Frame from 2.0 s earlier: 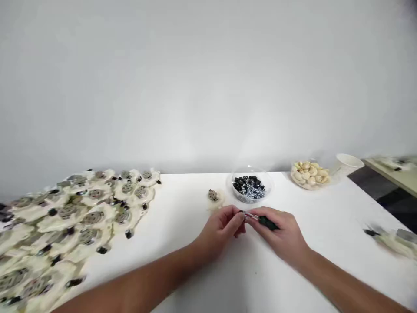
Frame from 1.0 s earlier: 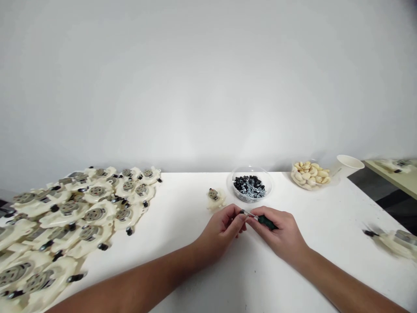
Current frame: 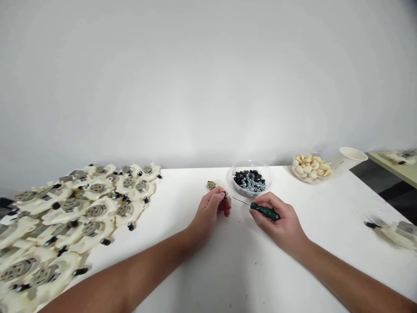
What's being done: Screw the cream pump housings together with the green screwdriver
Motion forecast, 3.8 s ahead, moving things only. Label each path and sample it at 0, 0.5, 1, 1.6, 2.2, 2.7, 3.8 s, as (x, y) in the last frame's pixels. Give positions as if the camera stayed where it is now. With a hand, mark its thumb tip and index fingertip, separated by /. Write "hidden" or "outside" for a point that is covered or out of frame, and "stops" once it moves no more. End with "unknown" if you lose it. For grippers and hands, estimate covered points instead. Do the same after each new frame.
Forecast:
right hand: (253, 212)/(255, 210) (250, 211)/(248, 209) (250, 212)/(249, 213) (252, 205)/(250, 202) (250, 209)/(250, 205) (252, 205)/(251, 211) (251, 211)/(249, 206)

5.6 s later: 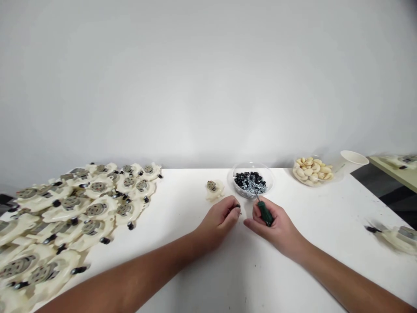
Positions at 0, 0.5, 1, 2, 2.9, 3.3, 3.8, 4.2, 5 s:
green screwdriver: (263, 210) (258, 221) (260, 219) (240, 208) (235, 204) (237, 206) stops
cream pump housing: (214, 189) (214, 189) (214, 189) (214, 189) (215, 194) (217, 194) (219, 195) stops
small black fitting with screw: (238, 209) (243, 219) (244, 216) (229, 205) (225, 202) (226, 205) (228, 206) stops
left hand: (239, 209)/(236, 218) (240, 212)/(240, 223) (238, 216)/(242, 221) (216, 193)/(207, 173) (219, 205)/(215, 183) (222, 208)/(216, 185) (222, 207)/(218, 184) (222, 208)/(219, 185) (222, 212)/(219, 186)
right hand: (246, 218)/(259, 219) (246, 223)/(243, 219) (249, 220)/(247, 217) (232, 209)/(231, 210) (227, 205)/(231, 211) (227, 207)/(232, 213) (228, 208)/(235, 214) (228, 209)/(235, 214) (227, 213)/(235, 213)

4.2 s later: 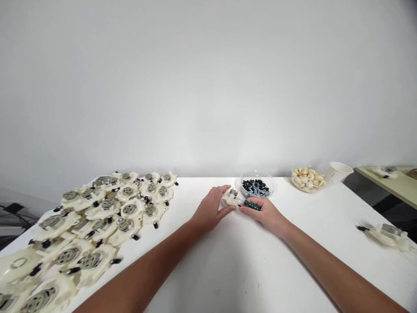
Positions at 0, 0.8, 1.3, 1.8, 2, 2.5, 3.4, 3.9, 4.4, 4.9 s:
cream pump housing: (232, 197) (232, 199) (231, 203) (232, 206) (233, 206) (235, 204) (227, 198) stops
small black fitting with screw: (240, 206) (240, 208) (242, 216) (241, 212) (241, 213) (241, 213) (223, 191) stops
left hand: (235, 207)/(231, 189) (235, 210)/(232, 189) (236, 209)/(233, 191) (235, 206)/(232, 197) (236, 206)/(232, 196) (241, 218)/(244, 211) (223, 191)/(223, 194) stops
right hand: (240, 208)/(246, 213) (240, 211)/(245, 212) (241, 213)/(252, 219) (241, 205)/(244, 216) (241, 205)/(244, 217) (241, 206)/(248, 218) (241, 203)/(242, 209) (246, 203)/(242, 195) stops

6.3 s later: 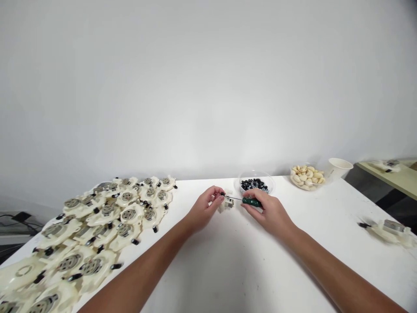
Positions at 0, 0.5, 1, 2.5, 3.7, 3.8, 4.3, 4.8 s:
right hand: (245, 205)/(244, 199) (246, 203)/(246, 202) (245, 203)/(245, 202) (247, 202)/(241, 198) (245, 205)/(245, 204) (245, 205)/(245, 203) (243, 207)/(245, 207) (243, 207)/(250, 208)

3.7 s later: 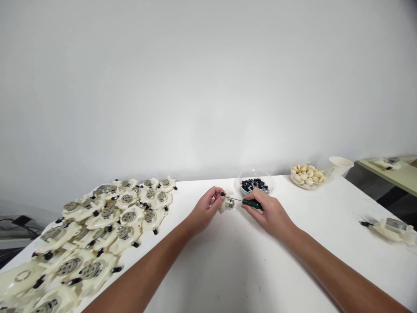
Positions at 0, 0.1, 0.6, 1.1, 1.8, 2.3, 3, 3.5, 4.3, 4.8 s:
right hand: (246, 206)/(246, 204) (246, 205)/(246, 204) (244, 208)/(246, 207) (244, 208)/(251, 208) (245, 208)/(246, 206) (242, 206)/(249, 211) (240, 206)/(246, 218) (241, 209)/(249, 210) stops

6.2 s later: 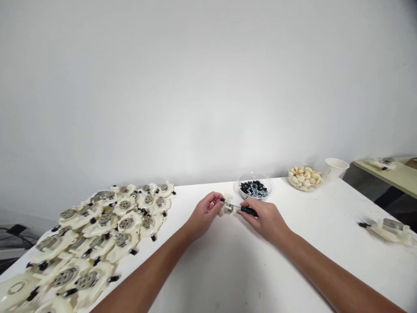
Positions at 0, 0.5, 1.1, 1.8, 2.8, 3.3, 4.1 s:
cream pump housing: (227, 207) (226, 207) (226, 208) (227, 206) (227, 208) (224, 199) (231, 199)
small black fitting with screw: (222, 200) (221, 200) (222, 200) (222, 200) (223, 202) (213, 192) (219, 195)
left hand: (224, 202)/(225, 202) (223, 203)/(224, 202) (224, 203)/(224, 202) (223, 202)/(225, 202) (225, 204)/(225, 203) (216, 195)/(218, 198) (220, 197)/(223, 199)
right hand: (242, 212)/(243, 211) (236, 211)/(243, 215) (241, 214)/(244, 214) (235, 207)/(244, 214) (237, 213)/(245, 213) (242, 202)/(247, 211) (239, 209)/(240, 213)

